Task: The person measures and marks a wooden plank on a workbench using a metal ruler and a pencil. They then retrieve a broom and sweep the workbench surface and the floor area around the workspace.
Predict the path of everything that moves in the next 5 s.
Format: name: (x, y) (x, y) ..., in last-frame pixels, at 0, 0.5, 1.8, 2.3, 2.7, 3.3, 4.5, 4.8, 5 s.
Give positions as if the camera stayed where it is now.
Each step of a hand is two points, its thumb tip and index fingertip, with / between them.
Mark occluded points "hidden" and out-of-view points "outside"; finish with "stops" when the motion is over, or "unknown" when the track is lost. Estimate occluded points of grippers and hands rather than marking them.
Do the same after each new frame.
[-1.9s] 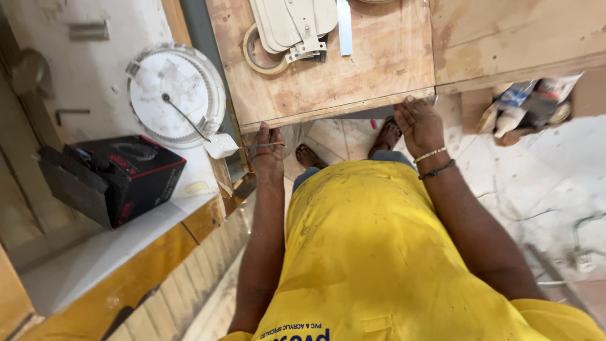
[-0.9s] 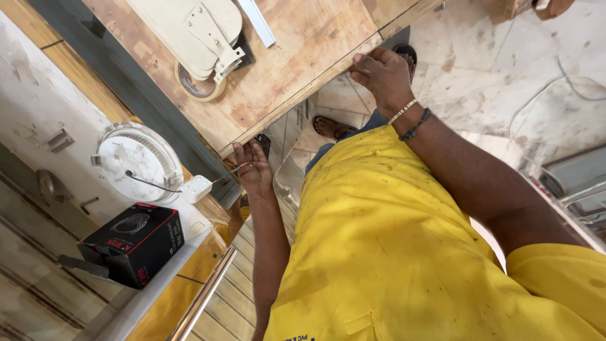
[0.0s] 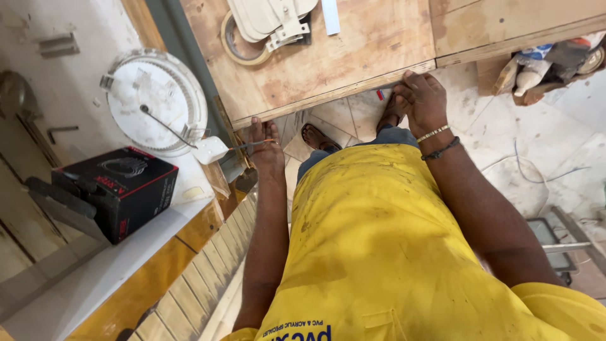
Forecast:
left hand: (254, 123)/(255, 119) (254, 120)/(258, 119) (254, 119)/(258, 121) (255, 119)/(258, 119) (256, 119)/(258, 120) (259, 129)/(258, 125) (267, 125)/(264, 121) (266, 125)/(265, 120) (272, 130)/(275, 124)

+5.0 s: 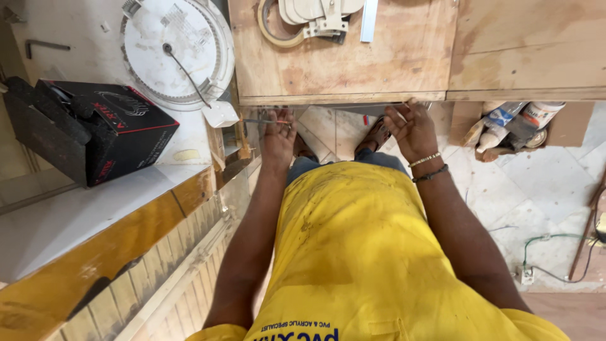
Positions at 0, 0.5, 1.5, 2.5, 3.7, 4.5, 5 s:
white and gold laminate strip: (346, 105) (415, 148) (377, 174) (521, 263) (530, 243) outside outside
left hand: (274, 117)/(278, 112) (376, 126)/(355, 84) (382, 190)/(380, 153) (510, 259)/(500, 249) (461, 237)/(462, 211) outside/(605, 336) outside
right hand: (418, 104)/(410, 103) (458, 156)/(457, 147) (431, 170)/(422, 164) (564, 266)/(560, 255) outside outside outside

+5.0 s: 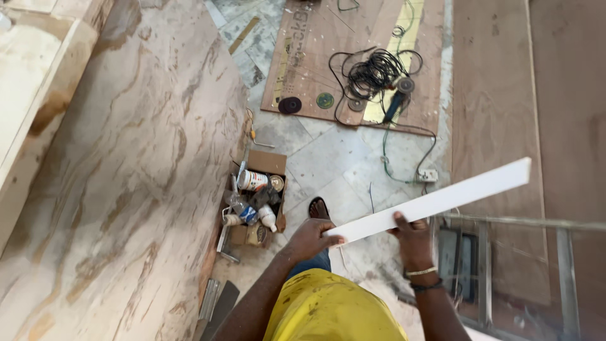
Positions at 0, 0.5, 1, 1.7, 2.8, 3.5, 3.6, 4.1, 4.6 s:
white and gold laminate strip: (428, 205) (396, 94) (343, 13) outside outside outside outside outside outside
left hand: (343, 239)/(335, 238) (307, 93)/(307, 97) outside outside outside outside outside outside outside
right hand: (396, 215)/(392, 217) (369, 116)/(367, 119) (341, 33)/(336, 28) outside outside outside outside outside outside

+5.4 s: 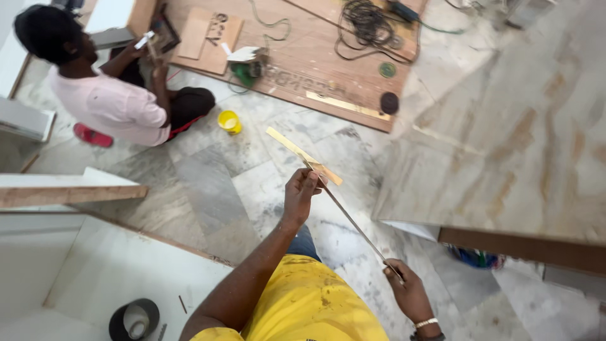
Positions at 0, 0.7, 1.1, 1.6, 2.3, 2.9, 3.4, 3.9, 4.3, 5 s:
white and gold laminate strip: (348, 218) (327, 66) (362, 5) outside outside outside outside outside outside outside
left hand: (317, 175)/(320, 175) (321, 36)/(321, 41) outside outside outside outside outside outside outside outside
right hand: (385, 270)/(386, 265) (348, 108)/(347, 111) (384, 27)/(382, 23) outside outside outside outside outside outside outside

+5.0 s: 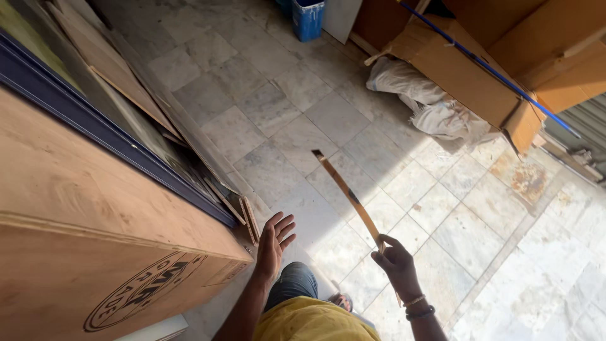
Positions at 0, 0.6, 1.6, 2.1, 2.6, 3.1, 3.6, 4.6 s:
white and gold laminate strip: (352, 199) (393, 55) outside outside outside outside outside outside
left hand: (265, 225)/(282, 213) (273, 49)/(296, 51) outside outside outside outside outside outside
right hand: (376, 253)/(380, 237) (373, 86)/(375, 83) outside outside outside outside outside outside

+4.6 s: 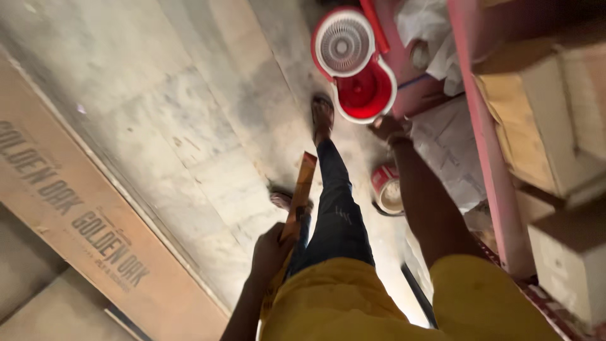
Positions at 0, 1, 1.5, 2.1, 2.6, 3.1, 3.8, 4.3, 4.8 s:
white and gold laminate strip: (296, 216) (271, 195) (239, 205) (238, 291) outside outside outside outside outside
grass broom with red handle: (373, 23) (309, 111) (212, 158) (129, 261) (177, 249) outside outside outside outside
left hand: (297, 235)/(288, 234) (295, 199)/(294, 195) (279, 205)/(271, 205) (267, 305)/(260, 304) outside outside outside outside outside
right hand: (361, 115)/(371, 115) (317, 198)/(319, 196) (299, 263)/(294, 247) (187, 244)/(188, 237) (194, 258)/(194, 252) outside outside outside outside

